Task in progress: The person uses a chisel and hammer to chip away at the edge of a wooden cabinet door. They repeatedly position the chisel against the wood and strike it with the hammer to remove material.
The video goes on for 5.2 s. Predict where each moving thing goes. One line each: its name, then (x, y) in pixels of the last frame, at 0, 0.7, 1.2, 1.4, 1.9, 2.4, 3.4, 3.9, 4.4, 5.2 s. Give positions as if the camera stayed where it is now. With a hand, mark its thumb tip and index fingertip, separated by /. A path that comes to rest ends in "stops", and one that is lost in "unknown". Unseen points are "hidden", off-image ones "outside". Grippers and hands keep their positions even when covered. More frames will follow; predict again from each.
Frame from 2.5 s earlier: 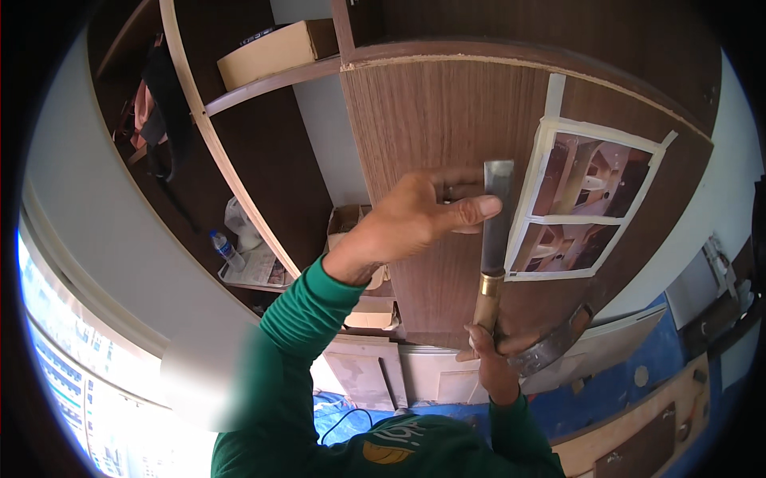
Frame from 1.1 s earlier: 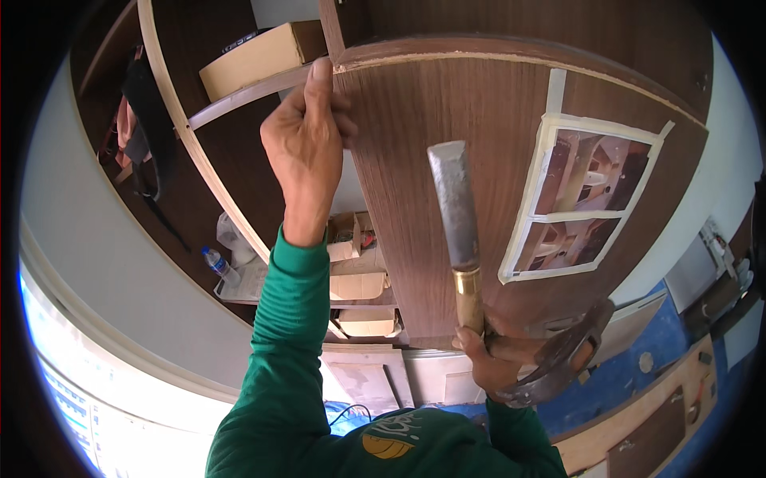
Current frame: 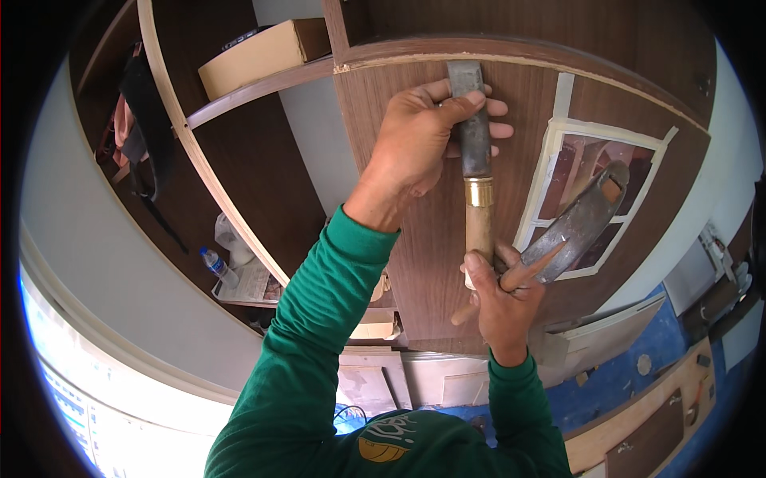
wood chisel with brass ferrule: (478, 182) (479, 182) (487, 183) (481, 184) (485, 184) (482, 182) (473, 203) (498, 292) (555, 295) (518, 237)
claw hammer with wooden handle: (545, 258) (561, 251) (579, 260) (571, 322) (493, 321) (486, 340) (496, 355) (532, 354) (599, 336) (565, 283)
left hand: (477, 93)/(486, 94) (475, 87)/(486, 91) (475, 83)/(486, 87) (475, 83)/(485, 85) (475, 81)/(483, 81) (472, 79)/(482, 80) (493, 113)/(496, 114) (513, 230)/(511, 211) (442, 12)/outside (532, 181)/(531, 160)
right hand: (468, 259)/(474, 251) (470, 263)/(475, 250) (492, 267)/(492, 251) (500, 299)/(497, 285) (467, 315)/(473, 313) (461, 311)/(465, 305) (462, 322)/(469, 322) (471, 334)/(477, 317) (539, 333)/(538, 315) (510, 311)/(506, 296)

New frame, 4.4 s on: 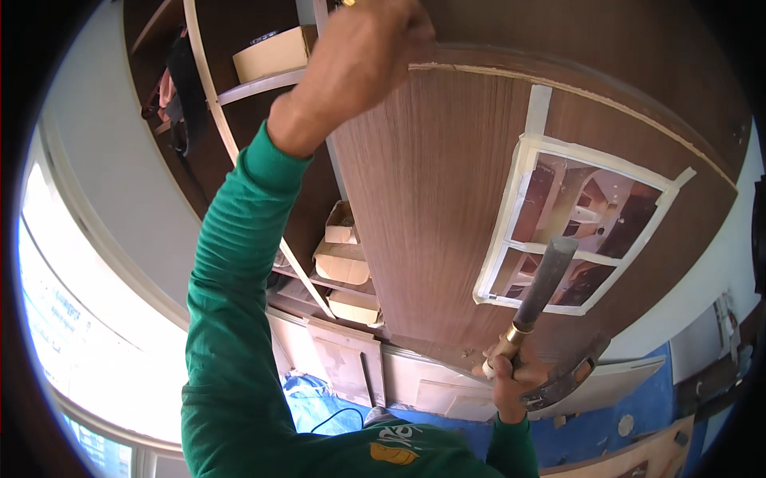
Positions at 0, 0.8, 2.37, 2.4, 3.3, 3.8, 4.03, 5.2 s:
wood chisel with brass ferrule: (522, 323) (474, 249) (461, 190) (461, 190) (462, 191) (462, 190) (466, 192) (475, 192)
claw hammer with wooden handle: (557, 380) (526, 312) (479, 360) (479, 359) (485, 358) (485, 355) (489, 357) (478, 350)
left hand: (410, 24)/(415, 10) (480, 192)/(495, 173) (468, 123)/(488, 102) (469, 123)/(488, 102) (468, 125)/(489, 102) (468, 125)/(490, 103) (470, 123)/(492, 103) (470, 113)/(493, 103)
right hand: (493, 356)/(499, 338) (460, 323)/(463, 307) (448, 366)/(454, 354) (448, 366)/(453, 354) (448, 361)/(455, 347) (448, 359)/(455, 345) (449, 362)/(455, 350) (439, 342)/(442, 345)

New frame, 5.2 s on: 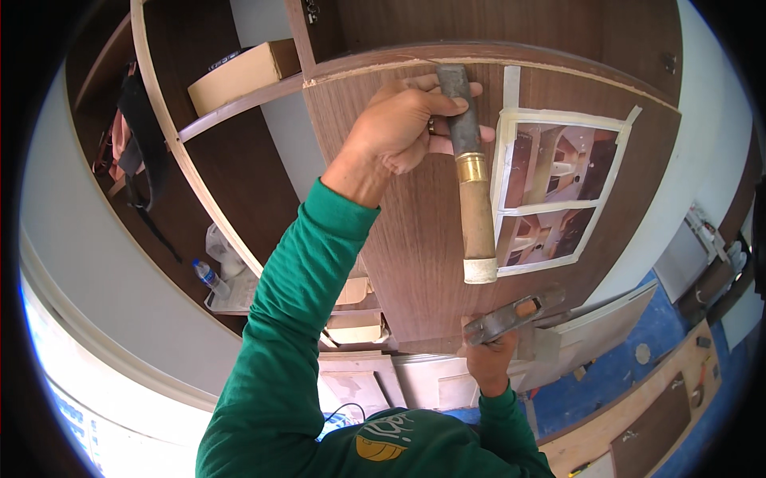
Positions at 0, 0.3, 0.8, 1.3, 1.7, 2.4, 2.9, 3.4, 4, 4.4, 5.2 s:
wood chisel with brass ferrule: (472, 171) (478, 168) (470, 163) (487, 245) (489, 253) (497, 241) (495, 173) (494, 171) (496, 170) (496, 171) (508, 172)
claw hammer with wooden handle: (503, 320) (505, 341) (490, 324) (541, 339) (553, 345) (554, 338) (531, 343) (531, 335) (550, 340) (556, 342) (554, 347)
left hand: (457, 100)/(467, 90) (460, 94)/(471, 88) (453, 90)/(464, 81) (488, 183)/(488, 158) (428, 52)/(425, 39) (497, 183)/(490, 155) (499, 107)/(499, 87) (496, 103)/(500, 90) (494, 102)/(502, 92) (494, 103)/(501, 91) (499, 96)/(504, 91)
right hand: (464, 326)/(467, 327) (460, 317)/(464, 316) (456, 310)/(463, 305) (474, 314)/(480, 297) (495, 317)/(492, 311) (514, 315)/(505, 290) (494, 338)/(491, 332) (493, 336)/(491, 329) (502, 344)/(504, 329) stops

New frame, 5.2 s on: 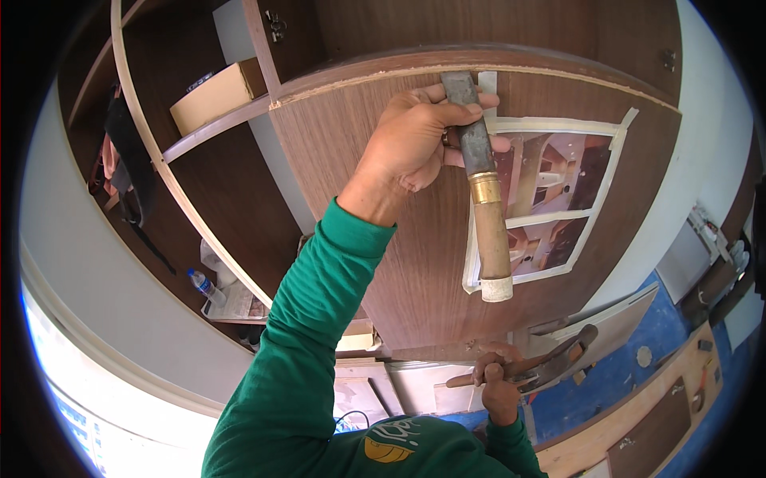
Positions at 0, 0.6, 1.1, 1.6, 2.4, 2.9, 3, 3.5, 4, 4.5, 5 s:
wood chisel with brass ferrule: (485, 188) (481, 186) (471, 187) (487, 185) (481, 182) (484, 183) (480, 173) (482, 301) (512, 307) (549, 288) (535, 246)
claw hammer with wooden handle: (539, 364) (538, 355) (527, 350) (527, 349) (497, 316) (490, 335) (499, 296) (525, 352) (558, 357) (601, 317) (591, 303)
left hand: (472, 106)/(481, 98) (470, 102)/(482, 100) (466, 101)/(477, 96) (471, 96)/(481, 96) (468, 96)/(476, 94) (467, 99)/(475, 95) (468, 96)/(476, 92) (497, 259)/(507, 237) (446, 66)/(437, 45) (466, 165)/(459, 129) (549, 185)/(549, 158)
right hand: (488, 363)/(487, 348) (478, 344)/(477, 330) (470, 346)/(472, 330) (466, 344)/(469, 329) (457, 313)/(466, 301) (457, 314)/(464, 311) (460, 310)/(467, 305) (467, 349)/(473, 331) (493, 348)/(490, 340) (545, 332)/(538, 318) (521, 307)/(512, 283)

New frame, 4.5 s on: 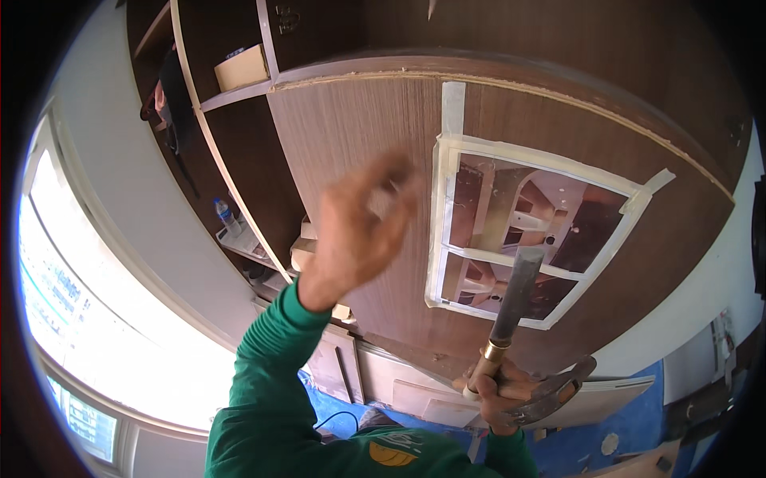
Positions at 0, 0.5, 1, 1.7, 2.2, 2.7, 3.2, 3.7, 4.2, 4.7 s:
wood chisel with brass ferrule: (500, 337) (477, 289) (470, 212) (477, 209) (478, 209) (477, 209) (492, 214) (490, 211) (488, 206) (460, 283)
claw hammer with wooden handle: (541, 394) (522, 376) (466, 388) (476, 396) (478, 398) (476, 396) (476, 393) (456, 384) (452, 393) (469, 398)
left hand: (409, 179)/(405, 139) (491, 226)/(514, 196) (471, 143)/(493, 120) (473, 131)/(495, 113) (472, 132)/(494, 114) (471, 134)/(494, 114) (476, 120)/(500, 114) (473, 114)/(500, 114) (472, 112)/(499, 115) (467, 221)/(494, 201)
right hand: (473, 378)/(476, 362) (445, 342)/(455, 315) (429, 374)/(435, 364) (435, 387)/(442, 376) (438, 387)/(444, 376) (437, 387)/(441, 375) (431, 377)/(438, 367) (421, 329)/(425, 332) (421, 325)/(424, 330) (418, 348)/(438, 333)

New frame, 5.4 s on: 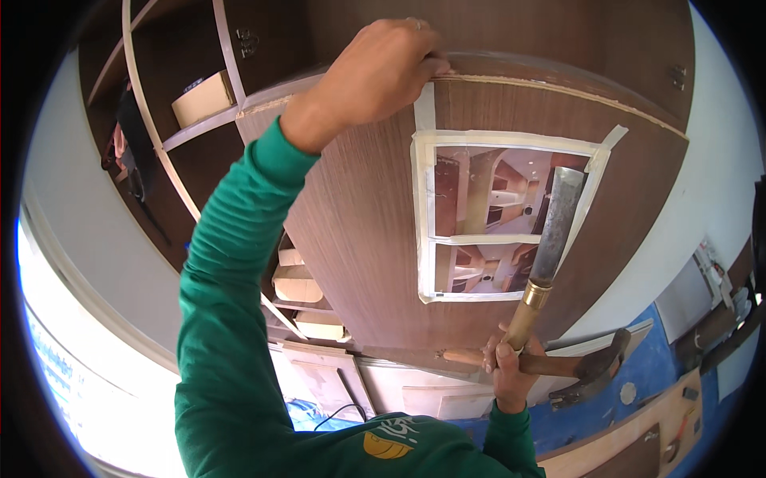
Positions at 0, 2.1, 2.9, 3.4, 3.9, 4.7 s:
wood chisel with brass ferrule: (540, 282) outside outside outside hidden hidden
claw hammer with wooden handle: (560, 367) outside outside outside hidden hidden
small wooden hand plane: hidden outside outside outside outside (672, 398)
left hand: (434, 65)/(437, 49) (437, 41)/(405, 40) (433, 59)/(414, 51) unknown
right hand: (501, 346)/(503, 326) outside outside outside outside (686, 410)/(681, 381)

